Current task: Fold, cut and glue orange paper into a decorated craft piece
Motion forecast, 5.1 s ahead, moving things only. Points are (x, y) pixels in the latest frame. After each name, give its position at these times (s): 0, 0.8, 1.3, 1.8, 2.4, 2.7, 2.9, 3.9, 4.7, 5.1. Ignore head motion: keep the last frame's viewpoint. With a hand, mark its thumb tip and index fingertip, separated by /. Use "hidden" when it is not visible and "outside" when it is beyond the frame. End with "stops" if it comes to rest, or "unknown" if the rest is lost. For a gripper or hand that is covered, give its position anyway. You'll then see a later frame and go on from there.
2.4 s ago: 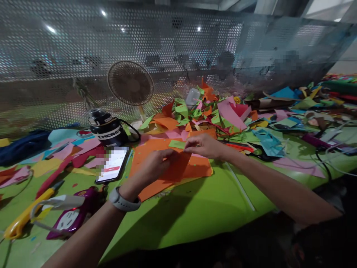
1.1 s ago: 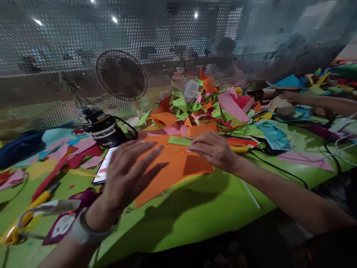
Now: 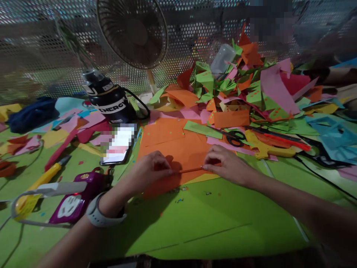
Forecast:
folded orange paper piece: (187, 173) (197, 170) (198, 171) (197, 169) (194, 167) (195, 167) (195, 165) (174, 177) (188, 175) (184, 174)
left hand: (175, 170)/(170, 174) (208, 219)/(199, 165) (206, 217)/(198, 165) (203, 215)/(199, 167) (202, 215)/(199, 167) (202, 215)/(197, 167) (201, 213)/(198, 167) (179, 217)/(173, 170) (177, 217)/(173, 173) (168, 214)/(167, 172)
right hand: (203, 166)/(206, 168) (202, 164)/(206, 167) (203, 164)/(207, 166) (214, 157)/(219, 159) (197, 198)/(193, 164) (197, 198)/(194, 165) (200, 201)/(196, 164) (181, 173)/(195, 178) (218, 163)/(237, 166) (192, 175)/(211, 174)

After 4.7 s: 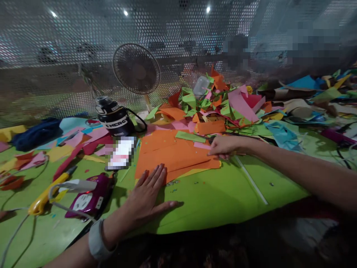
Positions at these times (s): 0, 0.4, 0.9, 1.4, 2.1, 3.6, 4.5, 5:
folded orange paper piece: (180, 170) (177, 170) (182, 168) (182, 169) (179, 167) (181, 167) (189, 166) (189, 165)
left hand: (173, 205)/(168, 168) (166, 204)/(164, 169) (181, 166)/(178, 172) (186, 168)/(173, 174) (161, 176)/(142, 189) (171, 167)/(173, 168) (187, 175)/(186, 159) (198, 184)/(188, 159)
right hand: (203, 158)/(216, 159) (183, 170)/(198, 168) (187, 167)/(198, 169) (183, 170)/(198, 170) (206, 165)/(219, 163) (194, 163)/(193, 166) (191, 161)/(194, 163) (192, 159)/(195, 162)

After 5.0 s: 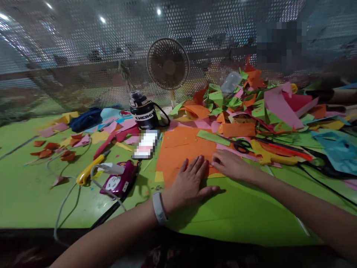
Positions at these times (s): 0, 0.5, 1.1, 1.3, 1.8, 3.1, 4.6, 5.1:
right hand: (213, 162)/(216, 166) (224, 158)/(221, 158) (205, 181)/(206, 163) (205, 182)/(206, 163) (205, 183)/(206, 163) (212, 162)/(214, 163) (226, 161)/(230, 164) (211, 170)/(221, 172)

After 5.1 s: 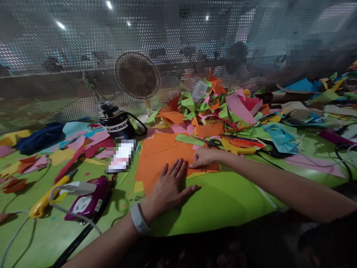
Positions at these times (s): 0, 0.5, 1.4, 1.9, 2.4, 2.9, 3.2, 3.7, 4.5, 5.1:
folded orange paper piece: (187, 167) (182, 171) (184, 171) (181, 171) (178, 172) (180, 170) (179, 169) (179, 168) (177, 160) (173, 162)
left hand: (197, 189)/(188, 163) (182, 189)/(173, 165) (190, 170)/(180, 178) (179, 173)/(163, 183) (165, 177)/(148, 188) (161, 179)/(146, 187) (157, 172)/(142, 184) (172, 163)/(167, 173) (172, 147)/(173, 153) (171, 148)/(167, 155)
right hand: (190, 170)/(198, 169) (189, 173)/(198, 167) (190, 171)/(197, 167) (188, 174)/(198, 167) (194, 174)/(205, 168) (203, 170)/(214, 167) (202, 167)/(211, 164) (190, 163)/(196, 163) (183, 157)/(190, 154) (180, 164)/(189, 164)

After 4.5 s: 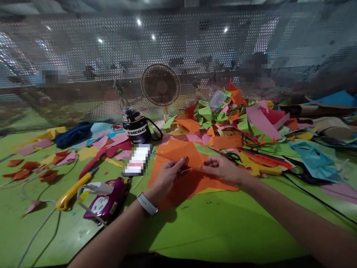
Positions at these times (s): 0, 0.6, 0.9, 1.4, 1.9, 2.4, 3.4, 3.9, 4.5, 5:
folded orange paper piece: (192, 172) (188, 173) (187, 174) (192, 184) (191, 175) (197, 170) (197, 165) stops
left hand: (188, 158)/(188, 163) (188, 159)/(182, 165) (190, 164)/(183, 168) (195, 169)/(191, 173) (194, 168)/(192, 171) (194, 171)/(196, 175) (193, 166)/(194, 168) (194, 167)/(195, 171) (194, 167)/(193, 169) (194, 166)/(191, 169)
right hand: (199, 169)/(206, 166) (197, 178)/(205, 177) (210, 172)/(200, 163) (199, 190)/(189, 191) (200, 184)/(190, 187) (197, 175)/(199, 173) (199, 170)/(199, 162) (201, 168)/(201, 162) (203, 164)/(202, 162) (212, 153)/(208, 165)

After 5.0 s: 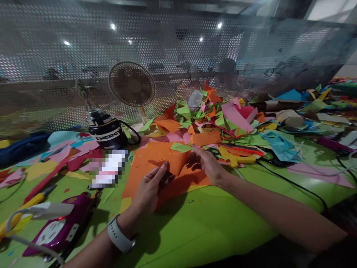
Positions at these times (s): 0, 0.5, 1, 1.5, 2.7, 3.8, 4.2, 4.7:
folded orange paper piece: (175, 164) (176, 164) (176, 166) (170, 170) (173, 168) (174, 165) (170, 160) (175, 162)
left hand: (171, 165)/(170, 168) (172, 166)/(172, 171) (172, 167)/(170, 170) (176, 169)/(175, 167) (177, 181)/(172, 165) (179, 177)/(173, 166) (169, 167)/(161, 161) (171, 173)/(169, 158)
right hand: (190, 149)/(187, 162) (178, 163)/(181, 174) (186, 153)/(189, 164) (176, 177)/(190, 180) (178, 173)/(190, 176) (181, 176)/(187, 178) (187, 162)/(190, 166) (181, 173)/(192, 173)

